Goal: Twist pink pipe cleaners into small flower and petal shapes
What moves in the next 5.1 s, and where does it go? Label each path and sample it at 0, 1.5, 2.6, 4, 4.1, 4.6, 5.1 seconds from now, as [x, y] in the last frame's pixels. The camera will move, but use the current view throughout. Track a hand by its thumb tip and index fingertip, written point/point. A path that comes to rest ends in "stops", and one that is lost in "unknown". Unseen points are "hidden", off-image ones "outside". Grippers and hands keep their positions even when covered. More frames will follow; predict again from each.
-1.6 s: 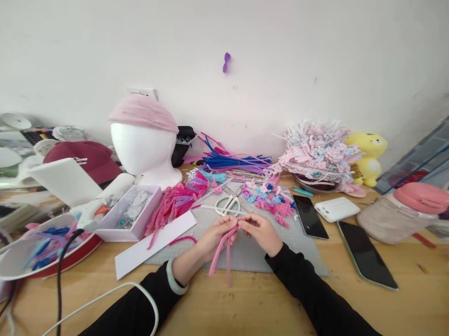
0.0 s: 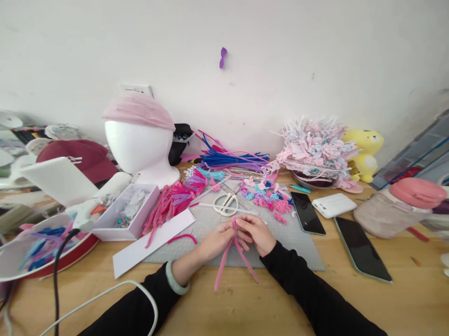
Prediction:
pink pipe cleaner: [234, 232] [238, 235] [241, 236] [235, 218] [237, 220] [240, 226] [238, 228]
left hand: [245, 228]/[252, 233] [242, 231]/[242, 244] [242, 233]/[248, 240] [235, 215]/[234, 222] [235, 217]/[235, 222] [233, 223]/[238, 220] [234, 227]/[234, 231]
right hand: [237, 221]/[236, 224] [241, 229]/[239, 227] [241, 222]/[243, 228] [239, 220]/[238, 224] [239, 220]/[239, 227] [241, 223]/[240, 227] [238, 225]/[241, 230]

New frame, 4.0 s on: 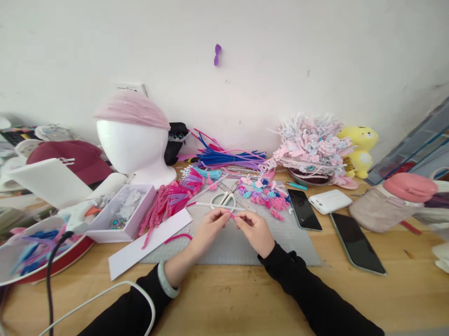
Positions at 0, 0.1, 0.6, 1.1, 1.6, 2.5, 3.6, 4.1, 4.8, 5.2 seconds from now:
pink pipe cleaner: [232, 217] [234, 218] [237, 224] [235, 226] [234, 219] [233, 220] [236, 224] stops
left hand: [231, 213]/[231, 220] [232, 215]/[232, 220] [229, 221]/[235, 218] [231, 225]/[231, 229] [231, 213]/[233, 222] [233, 217]/[233, 217] [228, 212]/[231, 219] [226, 211]/[228, 213] [228, 219]/[232, 217] [229, 220]/[228, 224]

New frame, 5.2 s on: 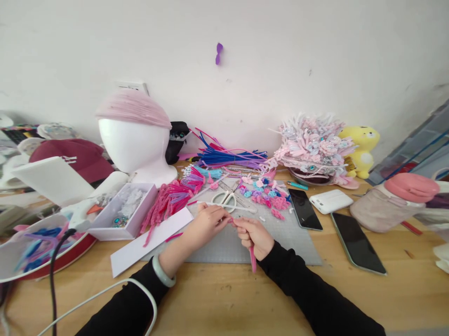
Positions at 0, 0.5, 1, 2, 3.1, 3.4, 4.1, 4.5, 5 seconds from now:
pink pipe cleaner: [235, 224] [234, 222] [236, 215] [234, 223] [229, 214] [229, 217] [231, 232] [233, 231] [233, 227]
left hand: [229, 219]/[229, 223] [227, 210]/[231, 217] [234, 215]/[241, 216] [234, 217]/[230, 217] [232, 215]/[229, 216] [229, 211]/[229, 212] [233, 222]/[229, 223] [233, 217]/[232, 218] [231, 213]/[233, 216]
right hand: [233, 220]/[235, 225] [234, 219]/[233, 224] [237, 220]/[242, 229] [233, 223]/[233, 226] [232, 228]/[229, 235] [232, 222]/[227, 221] [233, 230]/[228, 233] [229, 227]/[235, 234] [232, 222]/[231, 230]

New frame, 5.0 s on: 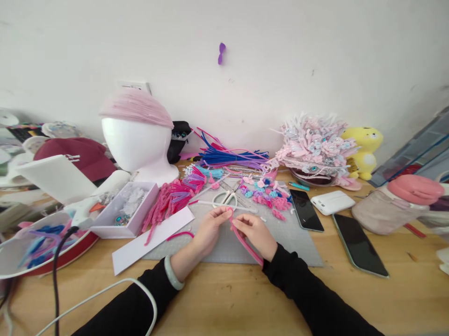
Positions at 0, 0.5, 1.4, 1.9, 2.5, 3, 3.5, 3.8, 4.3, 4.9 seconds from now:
left hand: [232, 213]/[233, 216] [232, 213]/[229, 211] [234, 221]/[237, 209] [239, 226]/[241, 212] [238, 223]/[237, 210] [234, 221]/[235, 210] [236, 221]/[236, 212] [237, 221]/[238, 212] [241, 228]/[244, 220] [240, 234]/[242, 224]
right hand: [233, 222]/[231, 229] [230, 228]/[234, 228] [241, 222]/[233, 223] [241, 219]/[243, 225] [238, 219]/[235, 216] [236, 219]/[235, 217] [236, 220]/[238, 217] [237, 220]/[237, 214] [242, 218]/[242, 233] [239, 234]/[243, 232]

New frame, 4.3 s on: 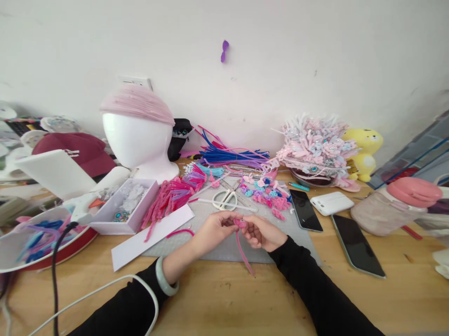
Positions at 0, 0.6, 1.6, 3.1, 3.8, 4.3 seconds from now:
pink pipe cleaner: [239, 226] [237, 230] [236, 223] [233, 215] [238, 224] [237, 223]
left hand: [241, 226]/[245, 219] [240, 233]/[243, 223] [238, 224]/[237, 225] [233, 214]/[233, 218] [240, 226]/[243, 231] [232, 215]/[231, 224]
right hand: [242, 217]/[243, 231] [240, 233]/[244, 231] [238, 216]/[241, 227] [240, 219]/[239, 211] [243, 213]/[242, 220] [236, 222]/[241, 229]

